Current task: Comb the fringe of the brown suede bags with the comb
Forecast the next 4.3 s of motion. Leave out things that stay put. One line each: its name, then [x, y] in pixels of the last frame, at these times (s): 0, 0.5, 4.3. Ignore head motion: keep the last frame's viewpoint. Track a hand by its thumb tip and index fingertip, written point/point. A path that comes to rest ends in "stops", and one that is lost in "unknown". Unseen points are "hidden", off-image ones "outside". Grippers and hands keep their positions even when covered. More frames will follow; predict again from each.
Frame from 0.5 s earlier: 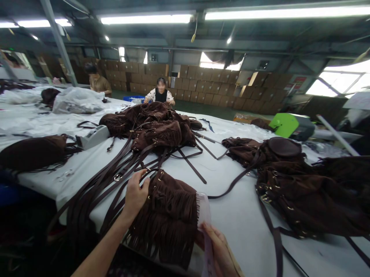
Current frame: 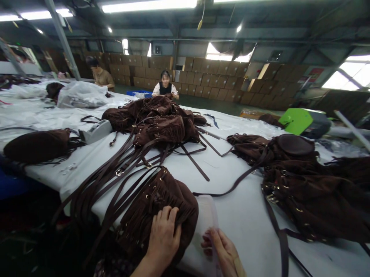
pale purple comb: [208, 222] [202, 195] hidden
left hand: [175, 221]/[178, 209] [168, 206]/[181, 202] [167, 213]/[173, 212]
right hand: [209, 227]/[204, 235] [209, 204]/[208, 189] unknown

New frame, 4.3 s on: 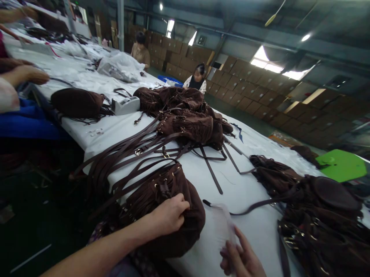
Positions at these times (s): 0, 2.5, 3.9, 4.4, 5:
pale purple comb: hidden [210, 230] hidden hidden [195, 209]
brown suede fringed bag: [165, 212] [155, 215] [169, 168] [156, 205] [158, 211]
left hand: [180, 212]/[186, 213] [205, 227]/[209, 221] unknown

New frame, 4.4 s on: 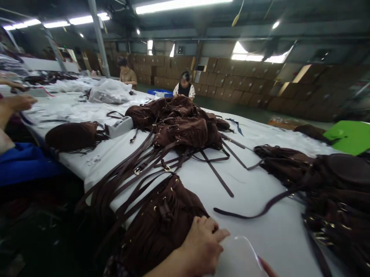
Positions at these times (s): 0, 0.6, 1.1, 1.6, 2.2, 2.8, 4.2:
pale purple comb: hidden [202, 224] [186, 226] [213, 253] [205, 203] [199, 231] [238, 218]
brown suede fringed bag: [163, 227] [167, 233] [168, 235] [170, 235] [172, 237] [158, 233] [179, 222]
left hand: [222, 244]/[227, 234] [156, 203]/[159, 203] [168, 226]/[171, 211] [160, 209]/[169, 210] [181, 185]/[186, 183] [193, 168]/[193, 156] [194, 175]/[189, 181]

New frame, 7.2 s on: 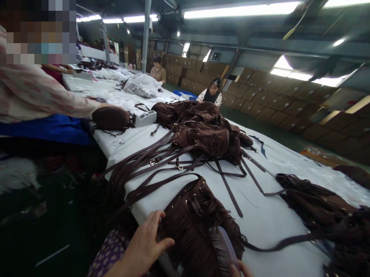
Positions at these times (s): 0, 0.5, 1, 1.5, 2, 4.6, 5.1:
pale purple comb: hidden hidden [208, 238] [180, 221] hidden hidden hidden
brown suede fringed bag: [198, 229] [198, 230] [199, 231] [194, 235] [179, 215] stops
left hand: [168, 236]/[164, 217] [168, 263]/[173, 235] [171, 252]/[177, 247] [187, 230]/[197, 233] [204, 207]/[220, 193] [153, 202]/[143, 180] [137, 196]/[138, 195]

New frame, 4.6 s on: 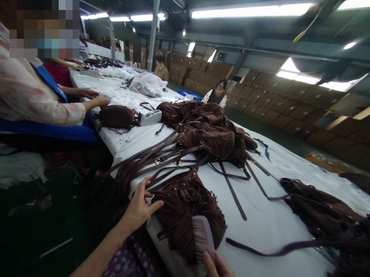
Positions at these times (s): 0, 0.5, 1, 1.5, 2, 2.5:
pale purple comb: hidden hidden [205, 243] [209, 237] [192, 249] [193, 222]
brown suede fringed bag: [187, 215] [187, 215] [186, 219] [185, 221] [182, 223] [178, 230]
left hand: [160, 202]/[150, 180] [145, 195]/[144, 195] [178, 253]/[175, 229] [179, 245]/[178, 256] [191, 221]/[185, 233] [179, 197]/[182, 189]

